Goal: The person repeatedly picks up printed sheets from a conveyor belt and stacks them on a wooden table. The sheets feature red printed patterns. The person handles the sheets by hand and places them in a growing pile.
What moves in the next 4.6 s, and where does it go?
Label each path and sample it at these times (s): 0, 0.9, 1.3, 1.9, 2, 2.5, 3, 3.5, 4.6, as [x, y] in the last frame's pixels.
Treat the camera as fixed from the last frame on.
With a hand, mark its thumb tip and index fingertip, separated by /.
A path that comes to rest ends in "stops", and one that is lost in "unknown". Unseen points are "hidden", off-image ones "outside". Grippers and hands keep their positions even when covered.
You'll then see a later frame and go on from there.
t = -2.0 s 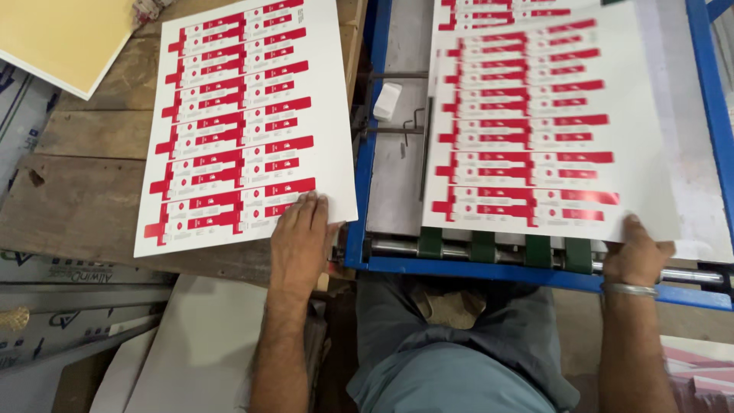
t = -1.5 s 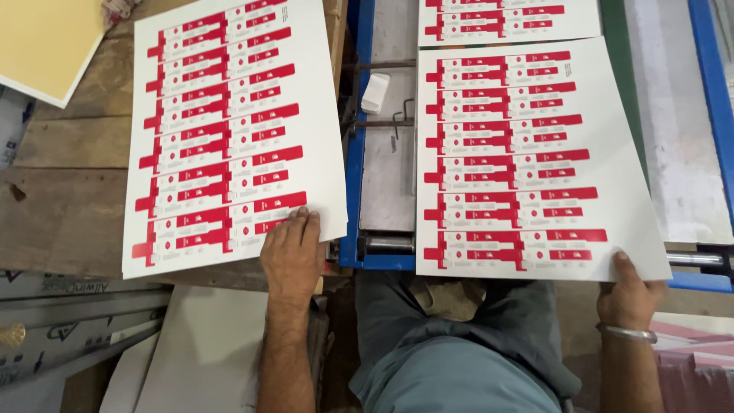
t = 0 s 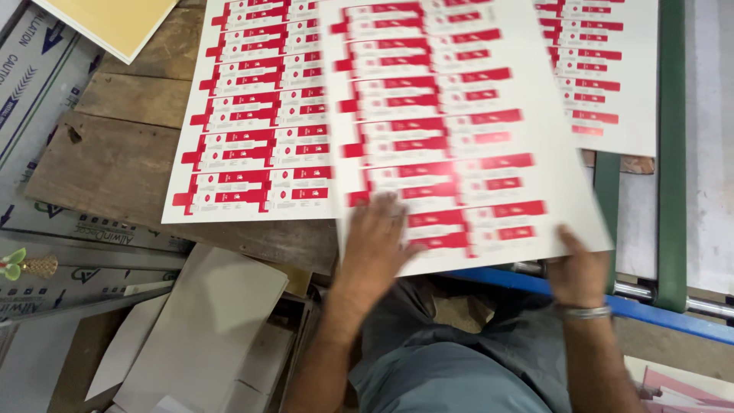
white sheet with red print: [450, 126] [569, 179] [580, 140] [627, 81] [627, 81] [627, 81] [627, 81] [627, 81] hidden
white sheet with red print: [266, 103] [302, 104] [305, 104] [311, 108] [362, 129] [500, 151] [572, 191] [573, 161] [628, 44]
white sheet with red print: hidden hidden hidden hidden [228, 104] [228, 104] [298, 98] [301, 106] [424, 134]
left hand: [425, 250]/[402, 205] [354, 215]/[358, 194] [357, 217]/[358, 194] [361, 213]/[364, 182] [426, 246]/[428, 211] [389, 235]/[365, 198] [356, 213]/[357, 190] [351, 218]/[355, 197] [480, 275]/[483, 239]
right hand: [562, 232]/[570, 210] [636, 295]/[656, 286] [628, 239]/[630, 231] [549, 256]/[537, 240] [510, 261]/[495, 239] [605, 246]/[614, 239] [646, 310]/[661, 297] [640, 262]/[663, 263] [491, 255]/[480, 239]

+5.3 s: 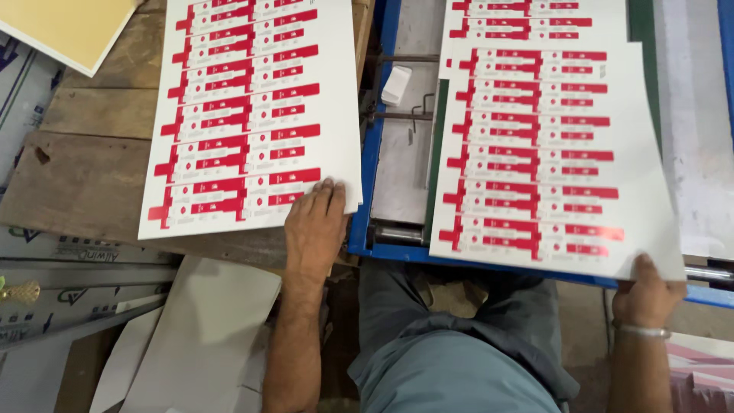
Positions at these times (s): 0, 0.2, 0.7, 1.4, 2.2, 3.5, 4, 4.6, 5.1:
white sheet with red print: [545, 155] [539, 171] [546, 134] [580, 60] [580, 60] hidden hidden hidden hidden
white sheet with red print: [255, 103] [268, 102] [269, 107] [264, 107] [486, 135] [546, 6] stops
white sheet with red print: hidden hidden hidden hidden [253, 102] [260, 108] [338, 129] [535, 122] [535, 171]
white sheet with red print: hidden hidden hidden hidden hidden hidden [195, 110] [195, 110] [252, 112]
left hand: [346, 210]/[340, 184] [343, 215]/[340, 193] [345, 218]/[341, 195] [304, 211]/[304, 186] [374, 225]/[347, 185] [338, 229]/[337, 197] [418, 235]/[423, 203] [347, 209]/[340, 177] [333, 218]/[334, 195]
right hand: [642, 257]/[656, 239] [631, 285]/[643, 271] [616, 223]/[633, 218] [570, 236]/[564, 225] [597, 218]/[609, 201] [606, 221]/[598, 214] [496, 246]/[481, 222] [626, 223]/[648, 209] [621, 277]/[636, 262]

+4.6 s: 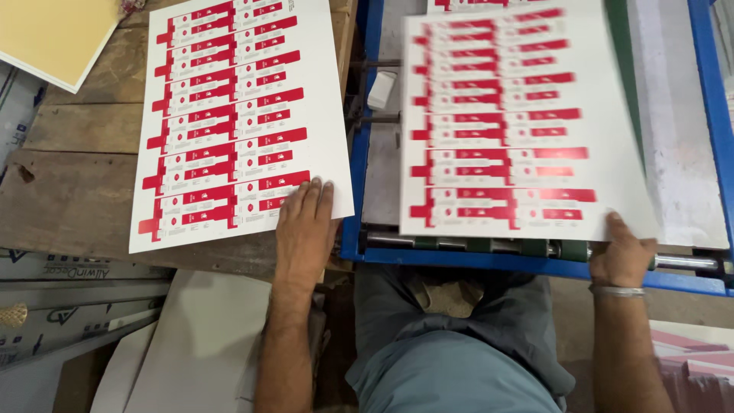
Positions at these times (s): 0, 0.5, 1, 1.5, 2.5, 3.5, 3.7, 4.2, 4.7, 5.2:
white sheet with red print: [516, 120] [519, 169] [523, 128] [514, 11] [514, 11] [514, 11] hidden hidden hidden hidden
white sheet with red print: [241, 115] [239, 124] [248, 122] [238, 131] [536, 139] [529, 118] [515, 81] stops
white sheet with red print: hidden hidden hidden hidden [244, 114] [246, 120] [243, 122] [242, 128] [392, 141] [533, 151]
left hand: [338, 215]/[329, 183] [324, 225]/[323, 202] [329, 230]/[329, 201] [299, 215]/[296, 186] [330, 212]/[328, 187] [326, 225]/[329, 200] [323, 238]/[321, 207] [302, 206]/[297, 182] [403, 251]/[383, 211] [328, 211]/[329, 189]
right hand: [612, 214]/[632, 200] [611, 268]/[625, 253] [599, 215]/[609, 203] [546, 228]/[540, 216] [631, 228]/[646, 215] [609, 211]/[612, 205] [618, 215]/[608, 216] [538, 233]/[525, 221] [530, 215]/[533, 194] [629, 254]/[647, 237]

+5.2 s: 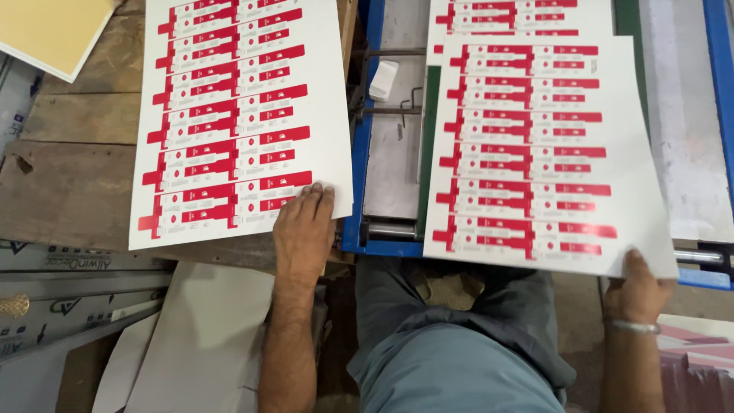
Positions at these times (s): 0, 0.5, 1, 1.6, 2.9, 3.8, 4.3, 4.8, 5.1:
white sheet with red print: [539, 149] [532, 138] [522, 80] [522, 80] [522, 80] hidden hidden hidden hidden
white sheet with red print: [243, 109] [254, 117] [240, 121] [339, 149] [528, 132] [637, 101] stops
white sheet with red print: hidden hidden hidden [186, 120] [246, 112] [277, 132] [449, 171] [557, 152] [547, 131]
white sheet with red print: hidden hidden hidden hidden hidden hidden [251, 100] [251, 100] [262, 84]
left hand: [329, 209]/[329, 187] [323, 217]/[327, 197] [303, 226]/[295, 198] [424, 250]/[422, 217] [322, 215]/[322, 191] [356, 222]/[358, 198] [433, 266]/[418, 232] [336, 181]/[333, 160] [330, 190]/[331, 174]
right hand: [634, 251]/[652, 234] [613, 227]/[636, 218] [591, 217]/[582, 213] [463, 243]/[447, 224] [619, 225]/[638, 218] [536, 256]/[521, 240] [574, 233]/[572, 217] [654, 269]/[663, 275] [641, 246]/[649, 229]

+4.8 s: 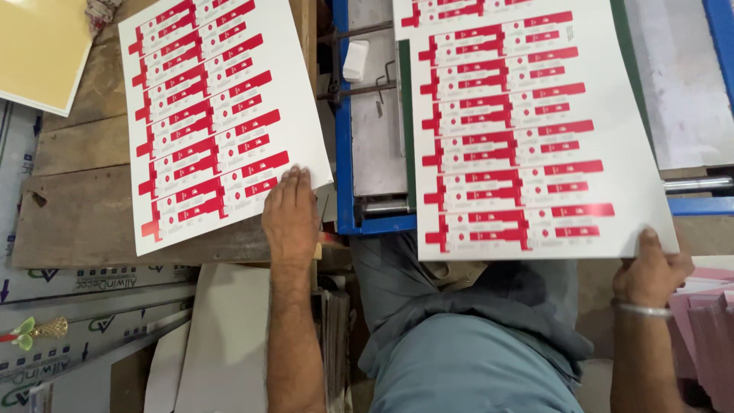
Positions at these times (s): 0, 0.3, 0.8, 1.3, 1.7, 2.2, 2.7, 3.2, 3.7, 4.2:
white sheet with red print: [522, 132] [503, 114] [490, 72] [466, 46] [466, 46] [466, 46] [466, 46] hidden hidden hidden
white sheet with red print: [218, 112] [216, 113] [209, 116] [188, 126] [268, 127] [470, 81] [476, 116] [479, 76] [463, 22] [463, 22]
white sheet with red print: hidden hidden hidden hidden [154, 146] [154, 146] [200, 133] [206, 131] [200, 133] [352, 118]
left hand: [311, 191]/[304, 171] [306, 201]/[303, 186] [298, 211]/[291, 185] [267, 203]/[263, 180] [425, 234]/[414, 195] [307, 196]/[294, 171] [301, 211]/[295, 190] [302, 216]/[297, 196] [265, 205]/[261, 184] [397, 239]/[378, 203]
right hand: [650, 235]/[662, 239] [630, 214]/[637, 195] [608, 162]/[606, 154] [569, 187]/[563, 178] [442, 202]/[429, 188] [605, 163]/[622, 139] [610, 222]/[622, 205] [589, 160]/[592, 152] [532, 187]/[523, 178] [489, 201]/[487, 185]

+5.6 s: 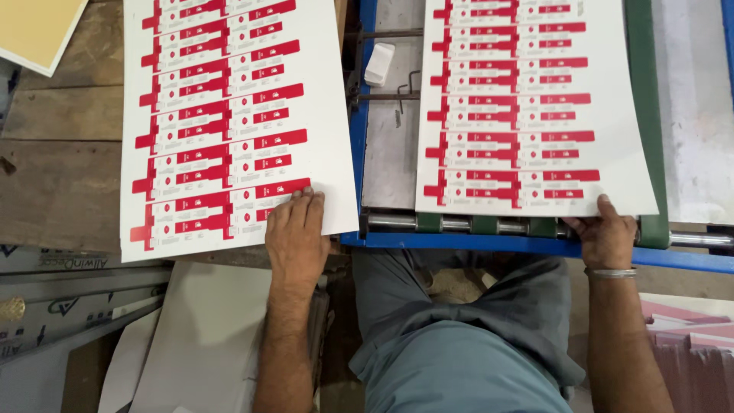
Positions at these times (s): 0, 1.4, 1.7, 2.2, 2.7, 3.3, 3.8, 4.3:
white sheet with red print: [528, 103] hidden [521, 14] hidden hidden hidden hidden hidden
white sheet with red print: [233, 117] [504, 126] [543, 141] [551, 112] [607, 31] stops
white sheet with red print: hidden [229, 113] [229, 113] [239, 108] [233, 114] [354, 151] [530, 111] [524, 170]
left hand: [315, 222]/[319, 192] [342, 215]/[325, 180] [318, 202]/[317, 181] [325, 210]/[328, 189] [314, 235]/[317, 200] [452, 267]/[446, 224] [324, 220]/[320, 186] [308, 227]/[317, 201]
right hand: [603, 199]/[596, 190] [629, 212]/[646, 189] [653, 258]/[665, 241] [637, 222]/[654, 218] [606, 205]/[599, 201] [461, 231]/[450, 214] [622, 209]/[630, 203] [621, 275]/[625, 267]

